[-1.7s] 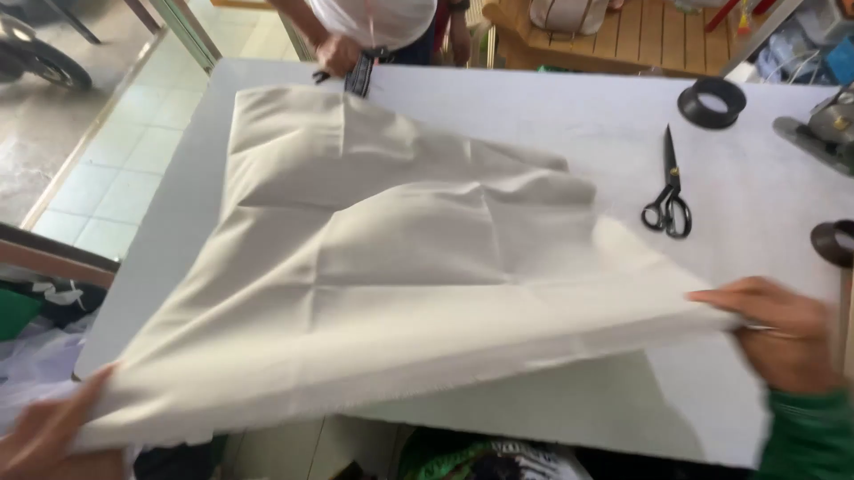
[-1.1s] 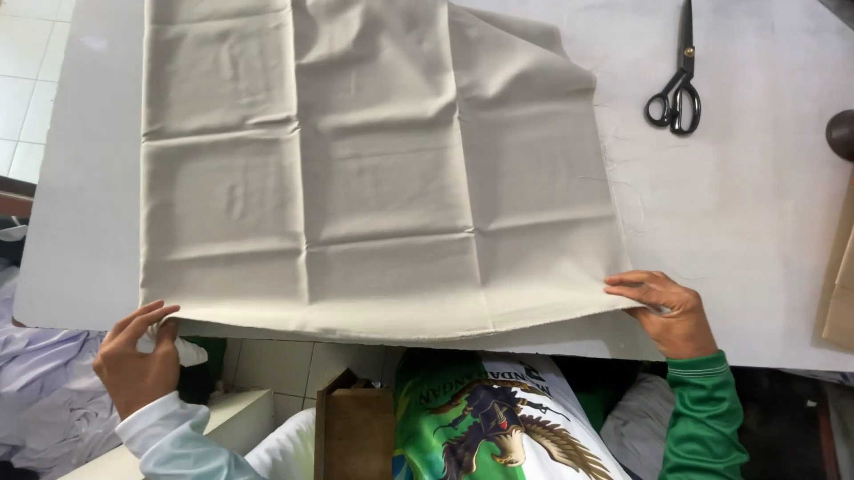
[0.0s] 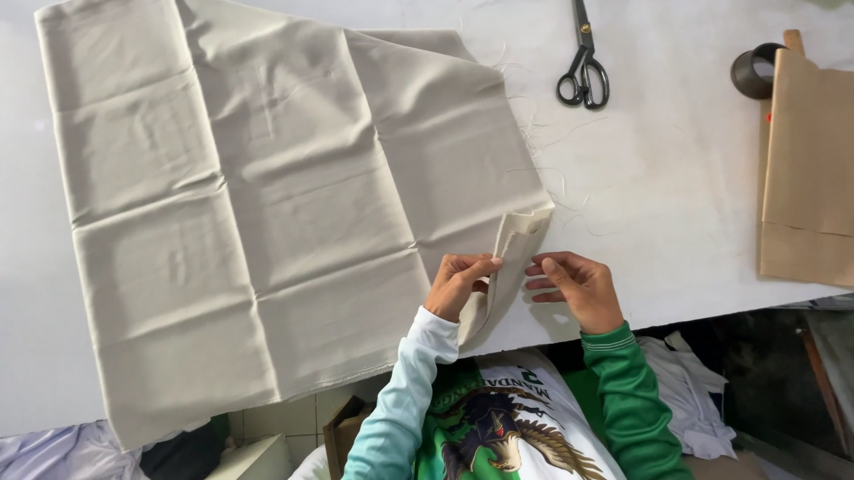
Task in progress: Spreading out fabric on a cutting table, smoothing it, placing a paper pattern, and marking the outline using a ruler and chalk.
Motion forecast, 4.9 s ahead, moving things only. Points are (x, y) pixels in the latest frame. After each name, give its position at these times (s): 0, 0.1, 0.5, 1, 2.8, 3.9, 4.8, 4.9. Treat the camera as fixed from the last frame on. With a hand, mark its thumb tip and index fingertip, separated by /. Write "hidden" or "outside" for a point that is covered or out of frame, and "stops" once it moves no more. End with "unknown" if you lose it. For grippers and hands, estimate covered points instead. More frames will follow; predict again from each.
beige fabric: (280, 213) (282, 212) (290, 205) (286, 203) (211, 260) (170, 246) (246, 185) (221, 171)
left hand: (502, 262)/(507, 267) (507, 265)/(510, 273) (532, 281)/(530, 272) (494, 261)/(489, 250) outside outside (84, 227)/(44, 202) (83, 230)/(39, 206)
right hand: (543, 259)/(534, 262) (532, 262)/(527, 263) (542, 263)/(542, 282) (554, 269)/(555, 275) (613, 255)/(619, 249) (577, 123)/(588, 124) (474, 143)/(502, 109) (502, 183)/(535, 154)

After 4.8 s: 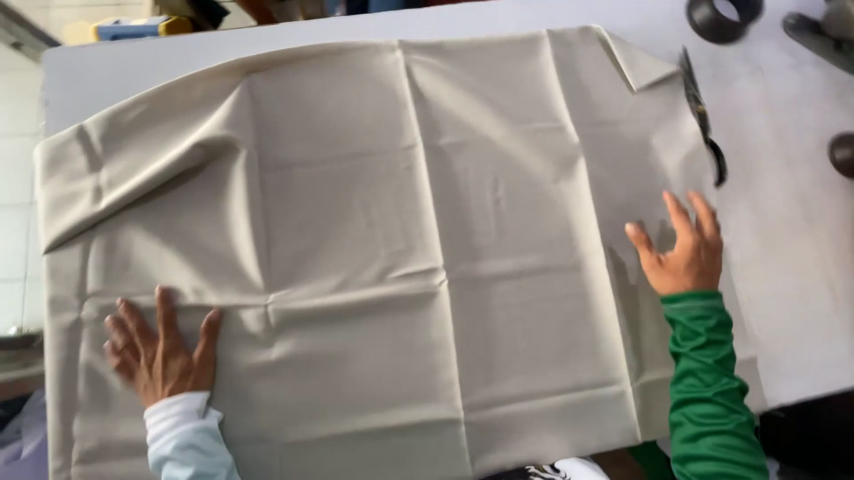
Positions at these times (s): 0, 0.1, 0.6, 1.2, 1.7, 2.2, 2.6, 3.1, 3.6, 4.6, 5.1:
beige fabric: (387, 260) (388, 256) (447, 245) (517, 253) (517, 253) (517, 253) (517, 253) (528, 260) (556, 247) (528, 254) (513, 263)
black tailor's scissors: (702, 117) (702, 117) (699, 124) (665, 129) (736, 140) (743, 149) stops
left hand: (211, 315)/(156, 285) (210, 319)/(151, 290) (440, 346)/(401, 307) (555, 330)/(519, 300) (558, 325)/(527, 295) (562, 324)/(532, 294) (567, 322)/(535, 294) (588, 308)/(547, 280) (593, 315)/(542, 292) (490, 421)/(494, 410) (496, 432)/(499, 425)
right hand: (637, 220)/(671, 189) (652, 256)/(687, 228) (685, 202)/(704, 182) (724, 150)/(736, 130) (804, 155)/(804, 149) (680, 111)/(674, 104) (667, 37)/outside (663, 170)/(651, 119) (687, 168)/(682, 107) (640, 379)/(626, 384) (633, 400)/(629, 398)

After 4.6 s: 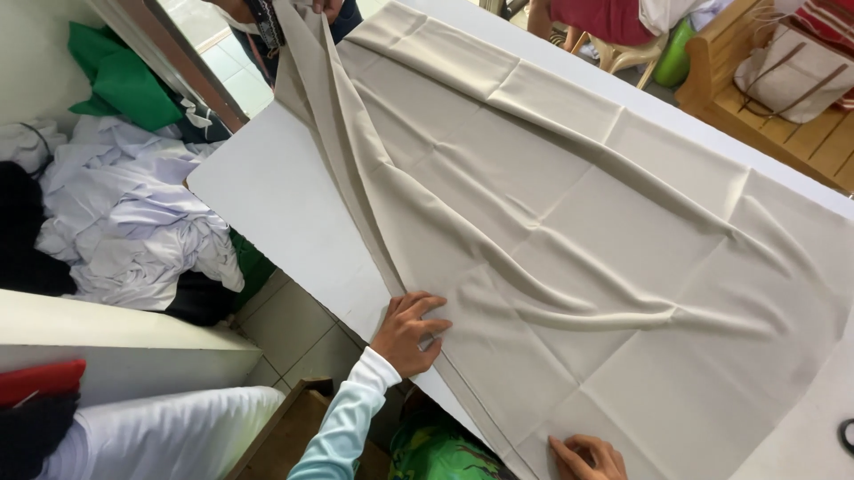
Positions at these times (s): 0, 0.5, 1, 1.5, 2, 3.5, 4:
beige fabric: (567, 240) (552, 238) (537, 246) (532, 253) (535, 247) (498, 246) (478, 263)
left hand: (437, 334)/(447, 328) (433, 345)/(441, 338) (450, 325)/(445, 327) (448, 341)/(450, 316) (426, 319)/(442, 325) (415, 343)/(416, 346) (396, 365)/(398, 368)
right hand: (566, 449)/(551, 437) (545, 459)/(543, 450) (578, 448)/(576, 442) (589, 455)/(577, 442) (582, 461)/(573, 448) outside outside

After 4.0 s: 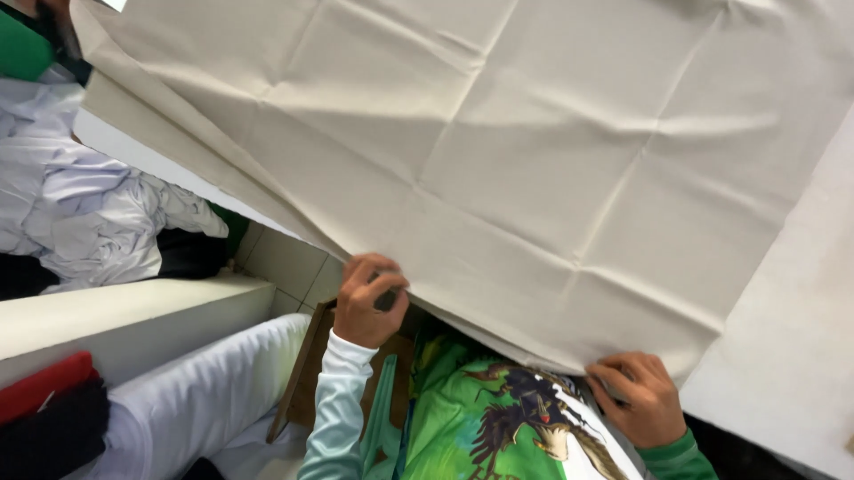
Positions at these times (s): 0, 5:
beige fabric: (467, 147) (547, 43)
left hand: (401, 287)/(404, 290) (93, 33)/outside
right hand: (589, 379)/(591, 370) outside

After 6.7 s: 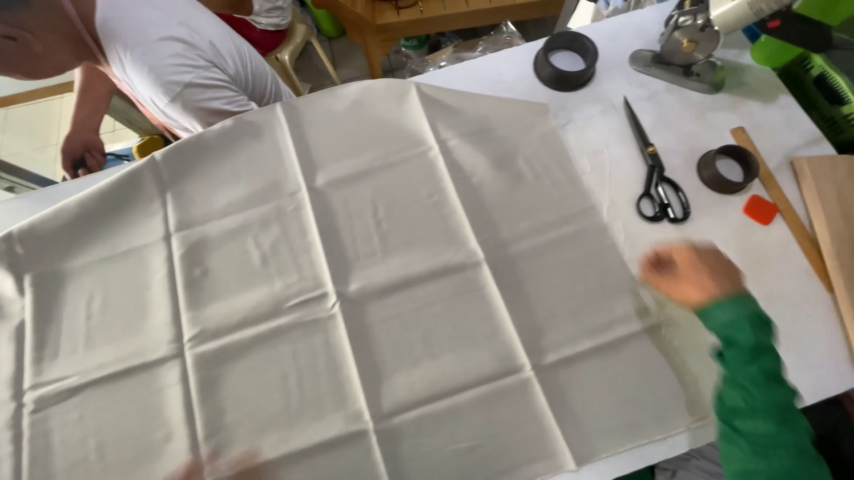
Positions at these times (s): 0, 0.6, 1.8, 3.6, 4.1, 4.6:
beige fabric: (327, 293) (327, 293) (329, 301) (328, 317) stops
right hand: (647, 274)/(658, 283) (572, 88)/(559, 77) (475, 110)/(464, 88) (474, 83)/(478, 56) unknown

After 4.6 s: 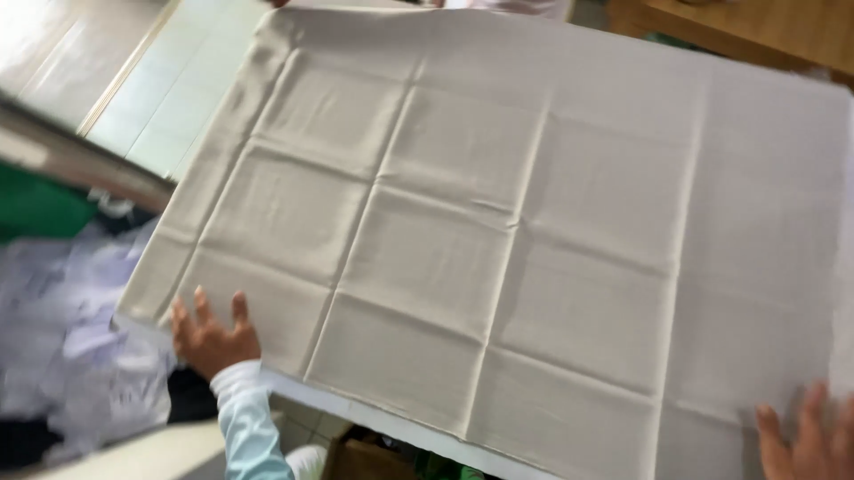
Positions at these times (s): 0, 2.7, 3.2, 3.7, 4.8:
left hand: (245, 293)/(204, 287) (408, 317)/(365, 280) (400, 318)/(345, 281) (570, 407)/(545, 347) outside
right hand: (771, 406)/(834, 387) (619, 360)/(646, 314) (625, 375)/(669, 326) (718, 440)/(781, 406) outside

